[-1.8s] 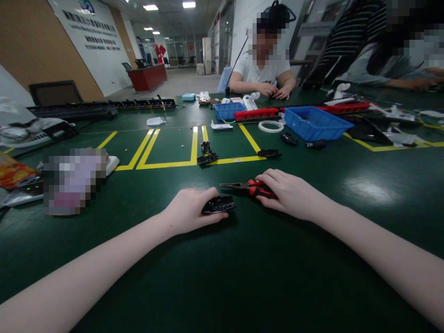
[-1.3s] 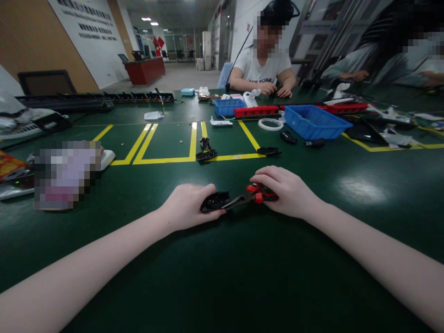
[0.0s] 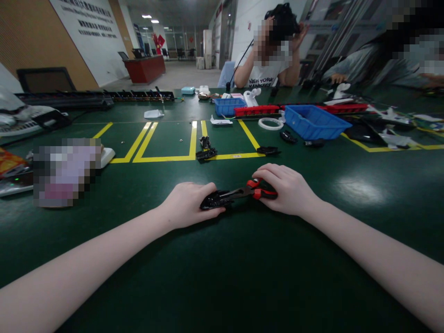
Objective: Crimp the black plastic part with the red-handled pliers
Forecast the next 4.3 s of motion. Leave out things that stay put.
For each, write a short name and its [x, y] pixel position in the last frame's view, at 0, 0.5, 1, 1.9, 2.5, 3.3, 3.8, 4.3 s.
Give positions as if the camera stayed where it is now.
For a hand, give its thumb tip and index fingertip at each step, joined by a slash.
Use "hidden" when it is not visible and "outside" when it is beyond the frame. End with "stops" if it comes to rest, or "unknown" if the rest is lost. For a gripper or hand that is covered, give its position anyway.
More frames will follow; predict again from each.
red-handled needle-nose pliers: [249, 191] [249, 193] [249, 194] [251, 195] [248, 197] [248, 200] [251, 196] [251, 197]
right hand: [258, 192]/[254, 180] [257, 194]/[252, 181] [257, 195]/[253, 183] [253, 205]/[254, 187] [253, 202]/[252, 189] [250, 207]/[252, 191] [253, 205]/[254, 184] [253, 206]/[253, 186]

